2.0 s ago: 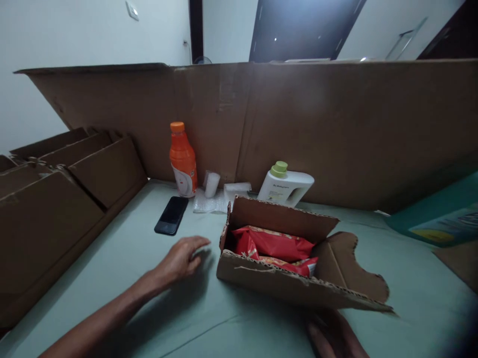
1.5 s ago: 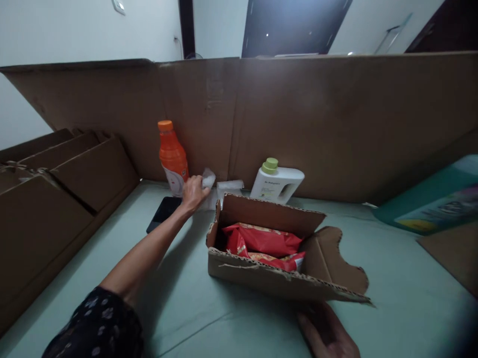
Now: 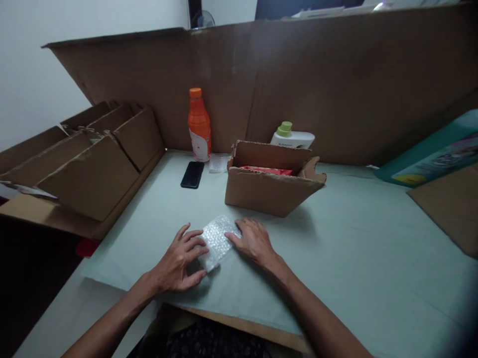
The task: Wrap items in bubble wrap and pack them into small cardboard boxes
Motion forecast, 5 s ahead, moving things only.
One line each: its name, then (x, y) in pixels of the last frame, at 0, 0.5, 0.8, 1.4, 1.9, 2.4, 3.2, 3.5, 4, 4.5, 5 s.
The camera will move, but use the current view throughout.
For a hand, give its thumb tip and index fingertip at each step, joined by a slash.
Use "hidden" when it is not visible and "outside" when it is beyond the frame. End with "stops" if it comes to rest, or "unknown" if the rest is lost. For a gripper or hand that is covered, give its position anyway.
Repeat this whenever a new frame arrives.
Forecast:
bubble wrap strip: (217, 241) (217, 252) (266, 252) (265, 251) (267, 254) (259, 252) (245, 280) (246, 260) (249, 251) (251, 254) (248, 258)
left hand: (201, 270)/(209, 254) (215, 253)/(215, 231) (206, 252)/(210, 250) (212, 246)/(225, 227) (226, 261)/(233, 235) (240, 193)/(236, 173) (215, 309)/(222, 295) (223, 292)/(228, 284) (227, 257)/(229, 254) (226, 284)/(237, 271) (231, 280)/(242, 270)
right hand: (230, 234)/(234, 232) (241, 239)/(241, 243) (327, 248)/(331, 252) (310, 261)/(310, 246) (324, 260)/(320, 250) (291, 199)/(291, 192) (276, 221)/(271, 206) (269, 326)/(263, 280) (255, 297)/(252, 281) (254, 287)/(246, 281) (254, 286)/(249, 277)

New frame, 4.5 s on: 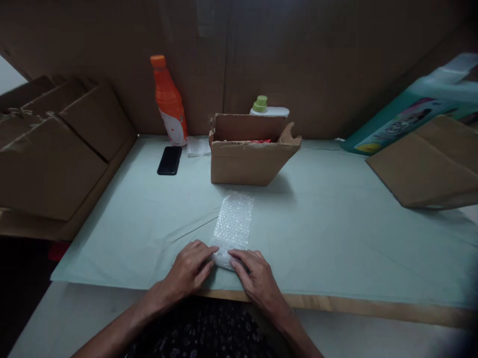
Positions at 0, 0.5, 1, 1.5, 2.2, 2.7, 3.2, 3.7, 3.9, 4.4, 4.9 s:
small cardboard box with red packets: (249, 151) (249, 151) (249, 151) (249, 151) (249, 151) (249, 152) (251, 148) (253, 151) (269, 172) (191, 188) (111, 177)
bubble wrap strip: (232, 231) (230, 234) (230, 245) (236, 235) (253, 247) (239, 134) (220, 142) (109, 159) (37, 170) stops
left hand: (209, 261)/(219, 248) (214, 257)/(224, 246) (216, 256)/(224, 239) (219, 237)/(216, 223) (226, 188)/(231, 165) (217, 169)/(226, 166) (215, 167)/(223, 152) (229, 168)/(216, 147) (233, 192)/(222, 172) (164, 224)/(153, 210) (126, 208)/(84, 202)
right hand: (235, 260)/(228, 255) (235, 258)/(230, 251) (238, 255)/(231, 245) (240, 240)/(237, 230) (260, 242)/(259, 241) (253, 130)/(245, 131) (264, 147)/(265, 137) (270, 168)/(275, 163) (280, 184)/(284, 181) (216, 191)/(218, 187) (143, 159)/(140, 144)

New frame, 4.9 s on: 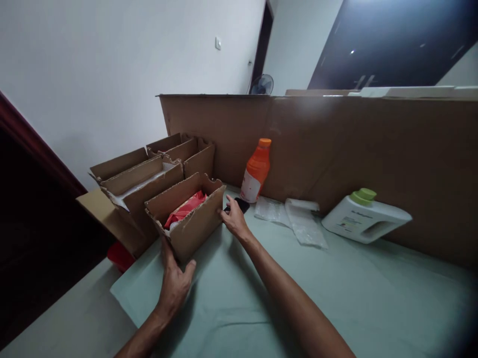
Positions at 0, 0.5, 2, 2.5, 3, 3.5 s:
small cardboard box with red packets: (188, 217) (190, 206) (212, 183) stops
left hand: (191, 255)/(164, 234) (197, 252)/(175, 230) (223, 219)/(218, 206) (225, 222)/(218, 208) (234, 277)/(233, 260) (240, 280)/(236, 262)
right hand: (218, 210)/(218, 195) (214, 203)/(215, 190) (230, 229)/(227, 217) (233, 228)/(232, 218) (430, 319)/(431, 304) unknown

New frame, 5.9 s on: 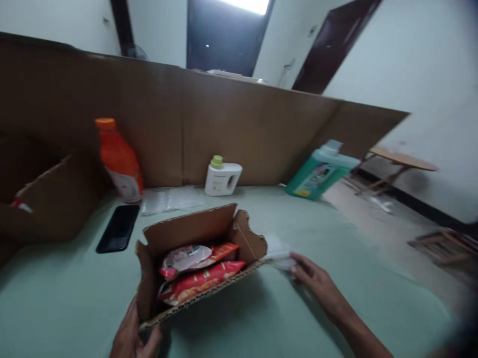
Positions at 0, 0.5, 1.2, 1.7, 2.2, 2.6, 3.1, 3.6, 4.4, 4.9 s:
small cardboard box with snack packets: hidden (213, 273) (217, 234) (217, 234) (217, 234) (217, 234) (217, 234) (217, 234) (217, 234) (206, 211)
bubble wrap strip: (275, 249) (273, 246) (273, 246) (273, 246) (269, 252) (285, 282) (285, 282) (285, 282) (263, 315) (254, 313)
folded bubble wrap piece: (284, 261) (289, 261) (289, 261) (247, 332) (239, 335) (239, 335) (239, 335) (240, 331) (112, 303) (98, 311)
right hand: (292, 263)/(289, 252) (254, 292)/(243, 259) (252, 262)/(246, 245) (264, 314)/(255, 289) (287, 281)/(282, 280) (250, 267)/(245, 245) (261, 262)/(250, 242) outside/(294, 300) (278, 305)/(280, 302) (228, 229)/(226, 217)

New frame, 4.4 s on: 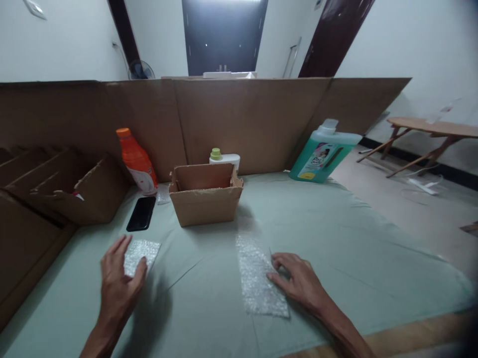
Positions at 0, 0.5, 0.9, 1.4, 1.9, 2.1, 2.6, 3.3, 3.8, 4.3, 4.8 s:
bubble wrap strip: (259, 273) (252, 272) (250, 272) (225, 295) (203, 280) (197, 279) (180, 274) (180, 274) (200, 263) (204, 268) (203, 260)
folded bubble wrap piece: (140, 259) (132, 266) (132, 266) (132, 266) (132, 266) (132, 266) (141, 263) (128, 313) (217, 308) (211, 295) (213, 286)
left hand: (143, 253)/(133, 233) (186, 212)/(180, 198) (198, 251)/(189, 229) (214, 290)/(205, 261) (195, 291)/(193, 261) (167, 291)/(171, 271) (119, 275)/(121, 263) (88, 352)/(99, 354) (188, 348)/(203, 325) (196, 322)/(201, 295) (194, 295)/(195, 268)
right hand: (272, 265)/(275, 264) (228, 208)/(227, 199) (250, 230)/(252, 225) (225, 233)/(226, 219) (208, 252)/(202, 242) (208, 247)/(203, 235) (206, 248)/(203, 240) (155, 254)/(154, 256) (225, 251)/(222, 247) (229, 319)/(215, 310) (233, 290)/(230, 286)

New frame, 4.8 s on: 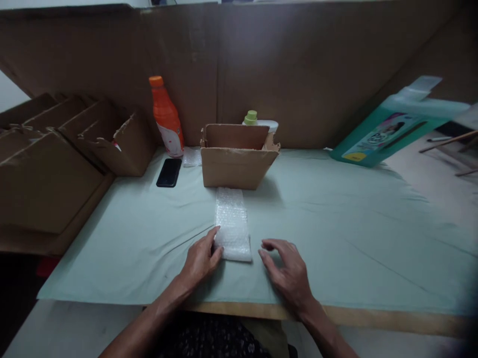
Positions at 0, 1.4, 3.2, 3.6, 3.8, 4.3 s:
small cardboard box with snack packets: (237, 157) (237, 157) (227, 192) (226, 194) (225, 189) (239, 194)
bubble wrap strip: (232, 221) (237, 231) (276, 185) (264, 185) (258, 185) (248, 185)
folded bubble wrap piece: (235, 246) (238, 243) (278, 187) (265, 186) (259, 186) (248, 185)
left hand: (218, 248)/(219, 228) (223, 240)/(229, 228) (190, 212)/(206, 210) (191, 217)/(206, 215) (193, 211)/(208, 208) (202, 218)/(183, 189)
right hand: (258, 251)/(255, 247) (246, 255)/(241, 244) (288, 180)/(280, 171) (241, 191)/(241, 195) (241, 189)/(237, 192) (260, 216)/(262, 206)

